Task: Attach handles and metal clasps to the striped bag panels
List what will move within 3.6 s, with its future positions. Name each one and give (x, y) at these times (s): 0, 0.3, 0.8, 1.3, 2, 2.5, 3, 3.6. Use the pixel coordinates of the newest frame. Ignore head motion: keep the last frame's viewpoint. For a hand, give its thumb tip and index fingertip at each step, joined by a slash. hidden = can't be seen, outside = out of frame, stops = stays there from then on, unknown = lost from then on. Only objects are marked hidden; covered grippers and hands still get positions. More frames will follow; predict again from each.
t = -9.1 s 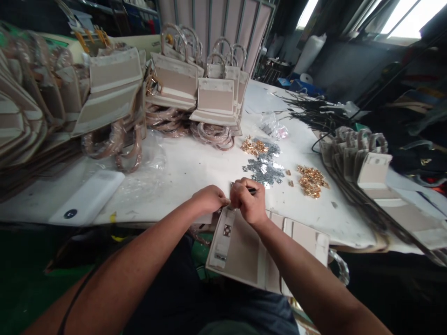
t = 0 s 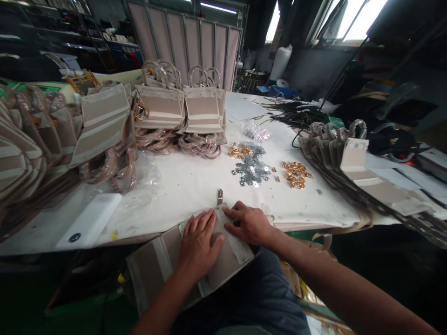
small silver backing plate: hidden hidden hidden (256, 183) (231, 230) stops
right hand: (227, 225)/(223, 209) (227, 225)/(223, 209) (225, 226)/(223, 208) (256, 185)/(259, 186) (234, 234)/(234, 239) (235, 234)/(236, 237) (235, 233)/(236, 238) (233, 234)/(227, 226)

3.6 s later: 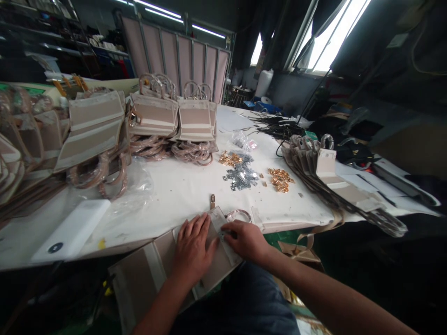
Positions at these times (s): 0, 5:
right hand: (227, 235)/(221, 228) (255, 189)/(252, 188)

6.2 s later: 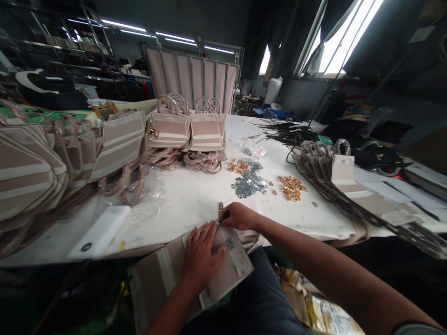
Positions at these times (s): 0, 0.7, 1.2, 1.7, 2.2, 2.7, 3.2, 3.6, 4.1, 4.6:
beige striped bag panel with handles: (189, 274) (189, 272) (185, 272) (189, 275) (194, 269) (197, 273) (198, 280) (195, 279) (195, 275) (194, 275)
flat metal hand tool: hidden hidden hidden hidden (232, 210) (230, 205) (210, 211) (217, 207) (220, 212) (227, 209)
left hand: (221, 245)/(217, 223) (217, 244)/(218, 229) (220, 243)/(222, 236) (219, 228)/(222, 227) (219, 225)/(222, 225) (216, 223)/(212, 225) (213, 220)/(210, 220) (215, 222)/(211, 227) stops

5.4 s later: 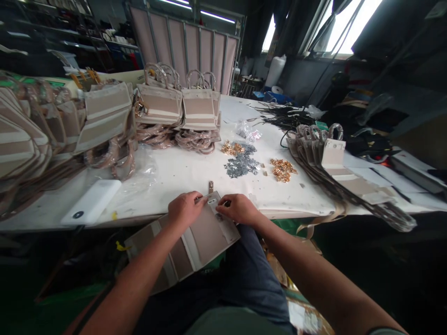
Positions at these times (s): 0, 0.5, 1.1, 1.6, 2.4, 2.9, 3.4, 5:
beige striped bag panel with handles: (182, 244) (180, 240) (181, 240) (181, 238) (181, 238) (175, 242) (178, 240) (186, 232)
flat metal hand tool: hidden hidden hidden (236, 201) (224, 199) (203, 218) (212, 202) hidden
left hand: (205, 197)/(200, 199) (226, 248)/(222, 223) (227, 254)/(224, 222) (225, 251)/(224, 222) (221, 252)/(223, 222) (215, 245)/(219, 222) (222, 252)/(223, 223) (138, 230)/(143, 215)
right hand: (218, 208)/(220, 208) (218, 209)/(220, 207) (218, 209)/(219, 207) (235, 171)/(239, 184) (214, 193)/(220, 206) (189, 216)/(203, 224) (217, 188)/(224, 205) (239, 182)/(234, 178)

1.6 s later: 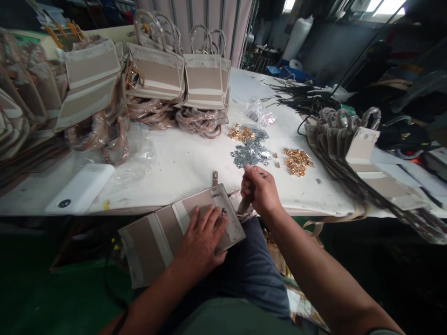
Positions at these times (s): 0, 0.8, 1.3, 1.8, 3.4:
beige striped bag panel with handles: (180, 234) (180, 233) (173, 238) (177, 235) (179, 265)
flat metal hand tool: (246, 201) (232, 198) (205, 222) (218, 204) hidden
left hand: (228, 250)/(229, 219) (224, 250)/(227, 219) (217, 244)/(223, 219) (225, 251)/(227, 221) (103, 261)/(120, 228)
right hand: (247, 164)/(250, 180) (220, 191)/(227, 206) (188, 220)/(205, 230) (225, 188)/(233, 208) (269, 197)/(254, 183)

